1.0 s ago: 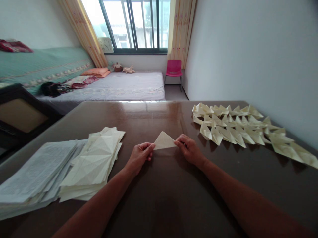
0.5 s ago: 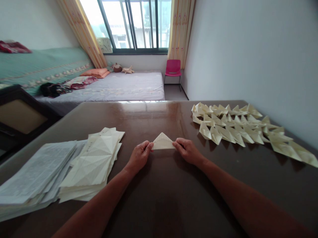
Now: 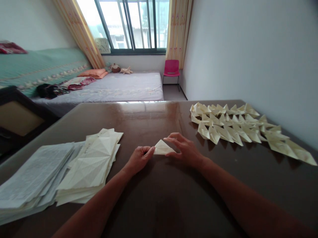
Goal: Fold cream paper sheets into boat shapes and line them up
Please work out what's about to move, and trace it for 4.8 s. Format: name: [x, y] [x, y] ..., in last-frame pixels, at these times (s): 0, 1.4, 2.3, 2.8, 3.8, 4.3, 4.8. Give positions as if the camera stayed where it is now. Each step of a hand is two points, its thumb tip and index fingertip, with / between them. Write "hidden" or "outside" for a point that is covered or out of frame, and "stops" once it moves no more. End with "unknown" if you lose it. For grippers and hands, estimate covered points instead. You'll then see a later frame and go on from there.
cream folded paper boat: [162, 148] [164, 155] [163, 154] [166, 154] [166, 154] [164, 154] [162, 153]
left hand: [156, 148]/[146, 158] [157, 155]/[160, 149] [154, 158]/[158, 157] [159, 161]/[167, 154] [163, 162]/[166, 153] [162, 162]/[164, 159] [157, 158]/[160, 157]
right hand: [167, 154]/[166, 139] [166, 151]/[164, 146] [172, 152]/[168, 151] [176, 150]/[168, 149] [175, 154]/[171, 155] [175, 156]/[169, 160] [169, 159]/[166, 155]

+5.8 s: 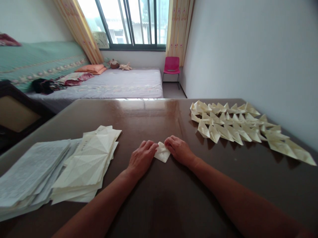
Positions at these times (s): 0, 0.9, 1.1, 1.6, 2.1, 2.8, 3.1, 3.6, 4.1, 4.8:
left hand: [156, 151]/[157, 149] [154, 158]/[158, 154] [156, 157]/[157, 158] [156, 152]/[155, 150] [156, 156]/[157, 156] [153, 152]/[156, 146] [153, 153]/[157, 150] [153, 159]/[155, 155] [150, 160]/[149, 162] [151, 150]/[154, 145]
right hand: [166, 145]/[166, 147] [170, 151]/[170, 150] [165, 153]/[168, 150] [163, 151]/[165, 144] [165, 154]/[165, 153] [162, 147]/[164, 148] [162, 148]/[162, 147] [169, 158]/[162, 149] [171, 159]/[166, 154] [162, 155]/[160, 142]

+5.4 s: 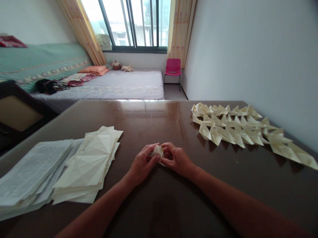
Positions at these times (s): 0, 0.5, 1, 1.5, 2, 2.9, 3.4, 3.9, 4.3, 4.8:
cream folded paper boat: [158, 153] [160, 154] [162, 153] [164, 158] [157, 156] [162, 155] [158, 156] [163, 157] stops
left hand: [159, 155]/[160, 145] [158, 153]/[161, 146] [159, 155]/[162, 146] [157, 153]/[163, 146] [155, 152]/[157, 147] [162, 156]/[165, 148] [160, 157]/[160, 151] [158, 159]/[161, 154] [158, 157]/[162, 158] [162, 167]/[167, 161]
right hand: [160, 160]/[160, 149] [159, 161]/[158, 150] [161, 156]/[159, 152] [163, 151]/[161, 154] [162, 154]/[158, 145] [165, 151]/[165, 156] [162, 153]/[165, 152] [167, 158]/[164, 153] [168, 156]/[165, 155] [167, 158]/[170, 156]

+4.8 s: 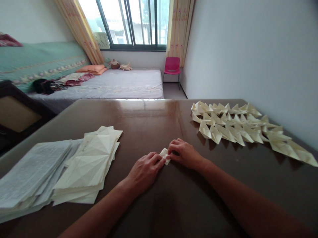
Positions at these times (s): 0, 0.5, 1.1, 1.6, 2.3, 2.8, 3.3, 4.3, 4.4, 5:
cream folded paper boat: [165, 156] [165, 155] [163, 158] [162, 153] [162, 160] [162, 157] [162, 158] [160, 150] [161, 151] [166, 149]
left hand: [162, 166]/[167, 160] [163, 170]/[168, 163] [161, 160]/[160, 158] [160, 157]/[159, 161] [159, 155]/[158, 162] [157, 153]/[157, 156] [156, 156]/[156, 159] [158, 153]/[157, 146] [158, 154]/[159, 148] [156, 154]/[157, 154]
right hand: [168, 157]/[170, 155] [167, 155]/[167, 150] [162, 157]/[164, 154] [165, 158]/[167, 161] [163, 155]/[166, 159] [163, 152]/[165, 155] [163, 154]/[165, 157] [167, 147]/[166, 147] [167, 147]/[166, 146] [173, 140]/[171, 141]

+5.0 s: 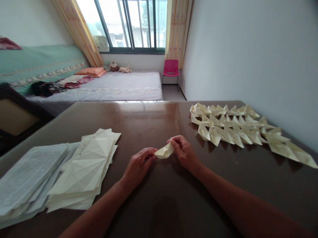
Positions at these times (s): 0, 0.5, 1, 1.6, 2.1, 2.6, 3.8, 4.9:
cream folded paper boat: [164, 151] [163, 151] [163, 150] [165, 151] [163, 154] [161, 162] [227, 180] [317, 186]
left hand: [154, 157]/[156, 157] [158, 161]/[159, 156] [156, 157]/[153, 162] [157, 157]/[152, 163] [157, 154]/[153, 158] [159, 157]/[156, 154] [166, 169]/[170, 158] [159, 167]/[165, 164]
right hand: [171, 143]/[170, 143] [172, 144]/[174, 143] [175, 144]/[175, 144] [163, 156]/[163, 152] [165, 152]/[165, 152] [165, 151]/[165, 155] [233, 168]/[230, 164] [211, 164]/[208, 159]

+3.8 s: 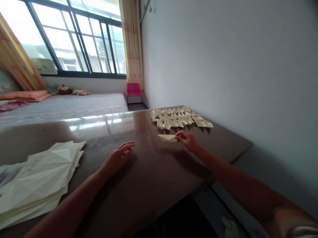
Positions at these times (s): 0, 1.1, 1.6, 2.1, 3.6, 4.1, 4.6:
cream folded paper boat: [168, 138] [201, 126] stops
creased cream paper sheet: [40, 173] [40, 173] [40, 173] [40, 173] [40, 173] [52, 176] [86, 171]
left hand: [133, 152]/[136, 146] [128, 156]/[134, 153] unknown
right hand: [176, 137]/[176, 137] [165, 140]/[164, 139] [148, 150]/[149, 150] [149, 150]/[149, 151] [152, 151]/[150, 152] stops

